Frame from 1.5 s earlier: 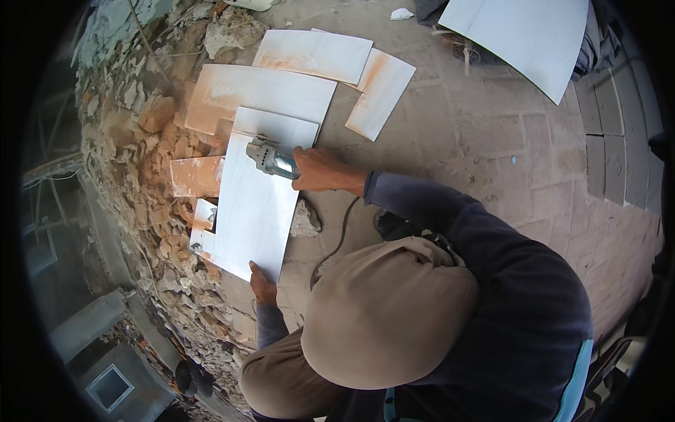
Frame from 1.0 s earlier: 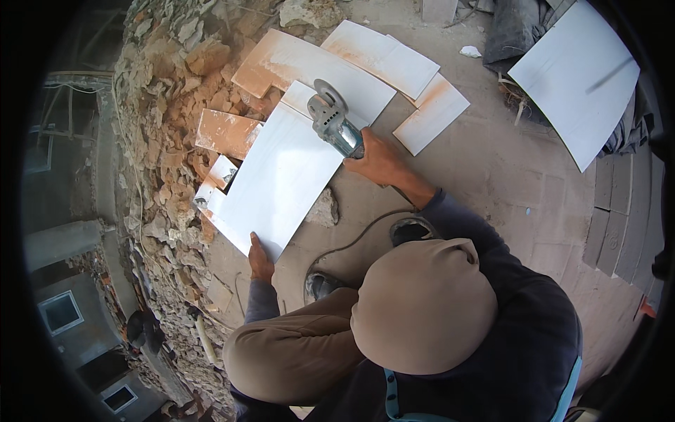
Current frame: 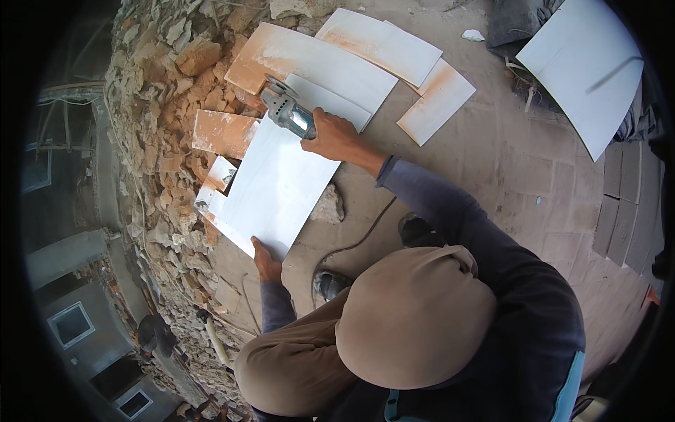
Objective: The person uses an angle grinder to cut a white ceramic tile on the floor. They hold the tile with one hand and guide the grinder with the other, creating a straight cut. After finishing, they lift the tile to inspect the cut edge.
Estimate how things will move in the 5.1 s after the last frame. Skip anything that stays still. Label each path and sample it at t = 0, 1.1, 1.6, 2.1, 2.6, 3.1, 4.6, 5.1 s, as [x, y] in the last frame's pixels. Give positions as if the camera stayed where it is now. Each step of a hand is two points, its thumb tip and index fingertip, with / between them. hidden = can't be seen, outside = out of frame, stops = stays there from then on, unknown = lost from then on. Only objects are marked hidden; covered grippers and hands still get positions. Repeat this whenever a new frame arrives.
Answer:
angle grinder: [291, 114] [271, 110] [271, 110] [271, 110] [273, 111] [278, 114] [296, 124] [300, 126]
right hand: [306, 142]/[322, 122] [285, 138]/[296, 118] [286, 136]/[296, 118] [287, 137]/[295, 119] [289, 139]/[297, 121] [293, 141]/[300, 123] [314, 153]/[322, 134] [317, 155]/[325, 135]

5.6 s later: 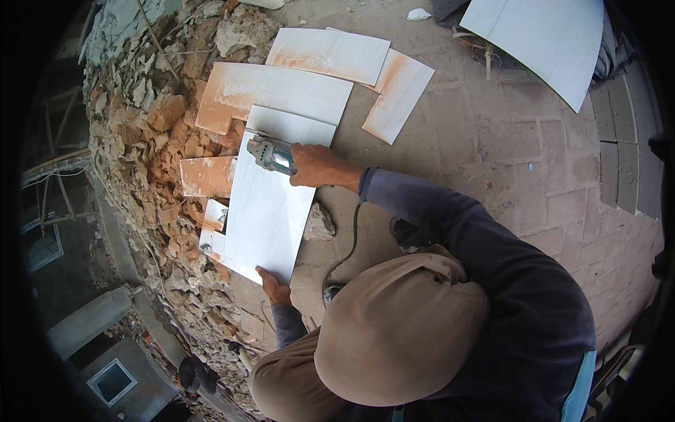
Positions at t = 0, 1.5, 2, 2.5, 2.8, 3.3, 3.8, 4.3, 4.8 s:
angle grinder: [275, 157] [285, 160] [287, 160] [288, 162] [290, 162] [291, 163] [293, 163] stops
right hand: [298, 179]/[302, 157] [310, 182]/[314, 162] [311, 184]/[315, 162] [315, 184]/[319, 163] [317, 185]/[320, 164] [319, 185]/[321, 164] [319, 187]/[323, 164] stops

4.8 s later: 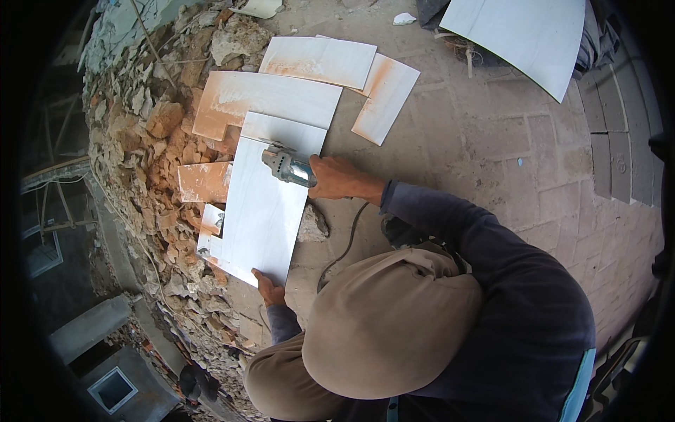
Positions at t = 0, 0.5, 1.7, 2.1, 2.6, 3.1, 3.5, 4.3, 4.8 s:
angle grinder: [290, 169] [293, 169] [301, 173] [304, 174] [308, 174] [315, 178] [317, 178] [294, 169] [307, 173]
right hand: [316, 191]/[320, 169] [318, 192]/[323, 170] [325, 196]/[329, 174] [329, 197]/[333, 177] [335, 199]/[338, 178] [342, 202]/[344, 180] [345, 204]/[347, 182] [317, 192]/[321, 170] [331, 197]/[335, 175]

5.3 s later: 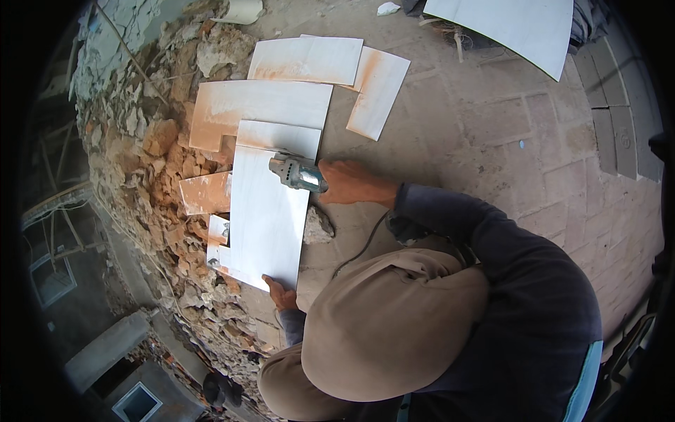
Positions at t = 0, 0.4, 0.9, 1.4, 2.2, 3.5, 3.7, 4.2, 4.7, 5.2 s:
angle grinder: [299, 174] [305, 176] [317, 179] [307, 176] [310, 177] [312, 178] [315, 179] [312, 178] [315, 176] [318, 144]
right hand: [326, 196]/[328, 174] [332, 197]/[335, 176] [346, 200]/[348, 179] [337, 198]/[339, 177] [338, 198]/[340, 178] [340, 199]/[340, 178] [343, 200]/[344, 179] [340, 201]/[343, 179] [341, 199]/[343, 177] [343, 177]/[347, 148]

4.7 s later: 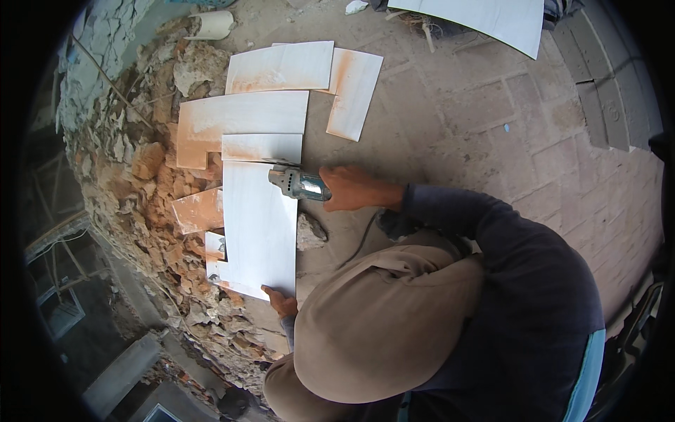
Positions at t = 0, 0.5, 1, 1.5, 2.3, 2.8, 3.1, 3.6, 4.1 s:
angle grinder: [301, 184] [299, 152] [291, 167] [280, 203] [284, 205] stops
white ceramic tile: [260, 227] [268, 227] [270, 240] [267, 245] stops
left hand: [263, 286]/[276, 282] [266, 287]/[279, 278] [275, 300]/[288, 290] stops
right hand: [329, 203]/[329, 181] [327, 182]/[328, 153] [321, 190]/[323, 165] [312, 218]/[310, 195] [315, 220]/[312, 199] stops

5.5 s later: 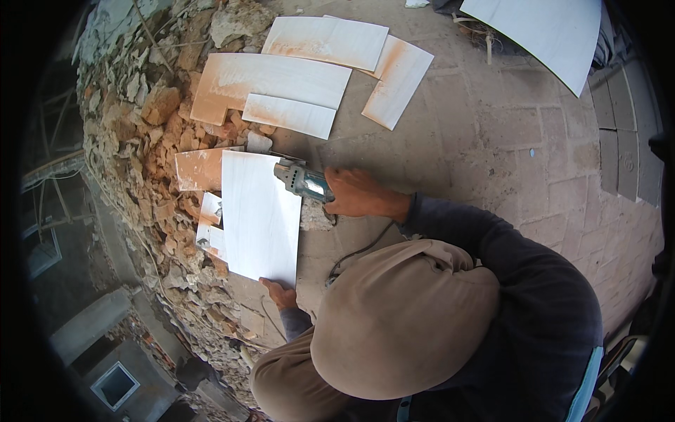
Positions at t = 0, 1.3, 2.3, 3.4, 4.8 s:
angle grinder: [304, 181] [289, 163] [322, 133] [264, 178] [265, 174]
white ceramic tile: [262, 218] [261, 221] [244, 209] [270, 230] [272, 231]
left hand: [258, 279]/[274, 273] [299, 258]/[276, 238] [246, 276]/[235, 248] [295, 268]/[284, 242] [297, 268]/[285, 241]
right hand: [332, 205]/[334, 180] [318, 191]/[326, 162] [348, 171]/[360, 147] [291, 202]/[295, 179] [289, 196]/[294, 174]

